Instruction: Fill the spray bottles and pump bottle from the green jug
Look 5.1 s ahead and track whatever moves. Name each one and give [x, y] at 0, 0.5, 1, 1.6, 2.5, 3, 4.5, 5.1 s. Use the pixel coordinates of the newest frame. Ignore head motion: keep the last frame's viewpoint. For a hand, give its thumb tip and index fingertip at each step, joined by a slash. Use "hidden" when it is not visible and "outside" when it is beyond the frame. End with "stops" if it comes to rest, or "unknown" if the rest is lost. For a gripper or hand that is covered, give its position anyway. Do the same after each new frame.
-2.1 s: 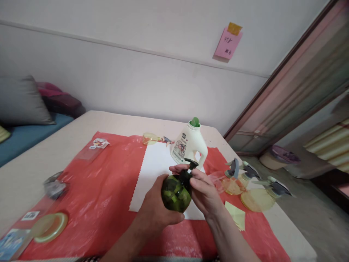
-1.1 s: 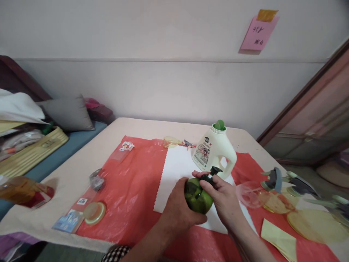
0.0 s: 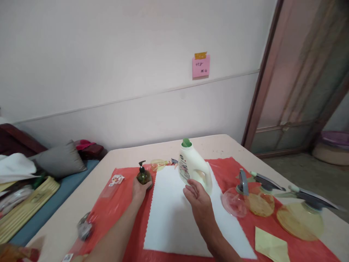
clear yellow spray bottle body: [158, 165] [160, 165] [162, 161] [157, 172] [144, 198] [145, 200] outside outside
grey and peach trigger spray head: [174, 162] [174, 162] [174, 162] [174, 162] [180, 185] [164, 195] stops
left hand: [145, 175]/[143, 175] [164, 173]/[164, 159] [164, 164]/[161, 160] unknown
right hand: [185, 188]/[188, 181] [193, 182]/[193, 179] [194, 182]/[193, 179] [190, 183]/[189, 182] [173, 192]/[175, 194] [185, 180]/[197, 170] unknown

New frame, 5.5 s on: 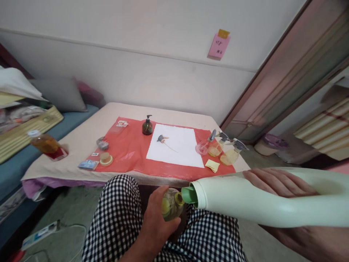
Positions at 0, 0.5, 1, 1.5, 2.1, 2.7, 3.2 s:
pale green detergent jug: [270, 198] [278, 201] stops
right hand: [257, 207]/[245, 175] [266, 208]/[252, 178] [267, 209]/[254, 178] [270, 209]/[255, 178] [269, 206]/[257, 178] stops

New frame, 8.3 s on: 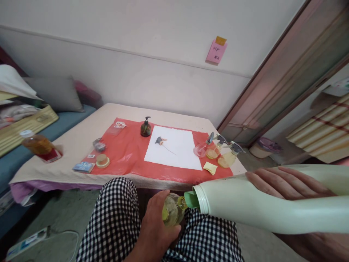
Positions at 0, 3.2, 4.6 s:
clear yellow spray bottle body: [173, 210] [151, 128] [174, 144]
grey and peach trigger spray head: [159, 140] [159, 140] [214, 112]
pale green detergent jug: [272, 201] [182, 124] [182, 123]
left hand: [168, 224]/[167, 193] [155, 130]/[147, 123] [175, 149]/[171, 137]
right hand: [266, 206]/[248, 180] [180, 127]/[184, 126] [205, 116]/[206, 114]

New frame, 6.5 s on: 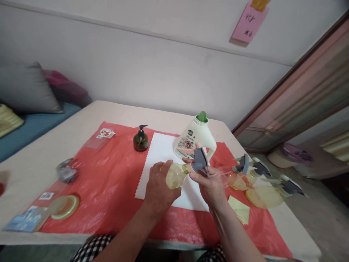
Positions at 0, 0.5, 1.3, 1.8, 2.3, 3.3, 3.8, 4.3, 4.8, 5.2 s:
clear yellow spray bottle body: [176, 176] [176, 177] [176, 177] [175, 174] [181, 179] [180, 178] [180, 177] [180, 177] [181, 180] [200, 210]
grey and peach trigger spray head: [200, 159] [200, 160] [198, 160] [200, 162] [202, 160] [194, 155] [195, 156] [198, 157] [190, 147] [219, 173]
left hand: [174, 186]/[172, 161] [174, 187]/[172, 162] [173, 186]/[173, 161] [174, 180]/[173, 160] [187, 187]/[186, 165] [186, 188]/[183, 163] [184, 186]/[181, 163] [185, 184]/[184, 163] [190, 187]/[178, 156] [208, 222]/[205, 176]
right hand: [189, 172]/[189, 164] [189, 174]/[188, 166] [190, 174]/[188, 164] [183, 168]/[188, 163] [187, 165]/[194, 166] [195, 163]/[195, 158] [191, 165]/[201, 158] [192, 164]/[197, 166] [206, 158]/[201, 156] [216, 177]/[203, 154]

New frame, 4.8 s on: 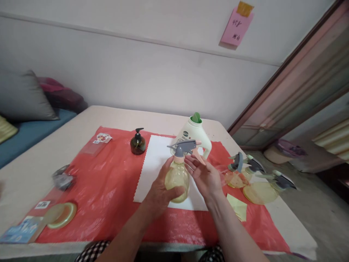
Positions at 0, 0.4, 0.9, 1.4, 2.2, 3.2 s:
clear yellow spray bottle body: [177, 181] [195, 210] [178, 182] [182, 202] [176, 184] [175, 181]
grey and peach trigger spray head: [184, 148] [212, 171] [191, 164] [205, 171] [192, 165] [188, 163]
left hand: [185, 187]/[174, 158] [202, 220]/[199, 175] [183, 191]/[172, 165] [189, 214]/[191, 179] [180, 194]/[174, 168] [178, 188]/[171, 166]
right hand: [200, 158]/[196, 156] [209, 176]/[197, 155] [185, 166]/[187, 152] [201, 177]/[191, 154] [184, 170]/[186, 155] [181, 165]/[189, 155]

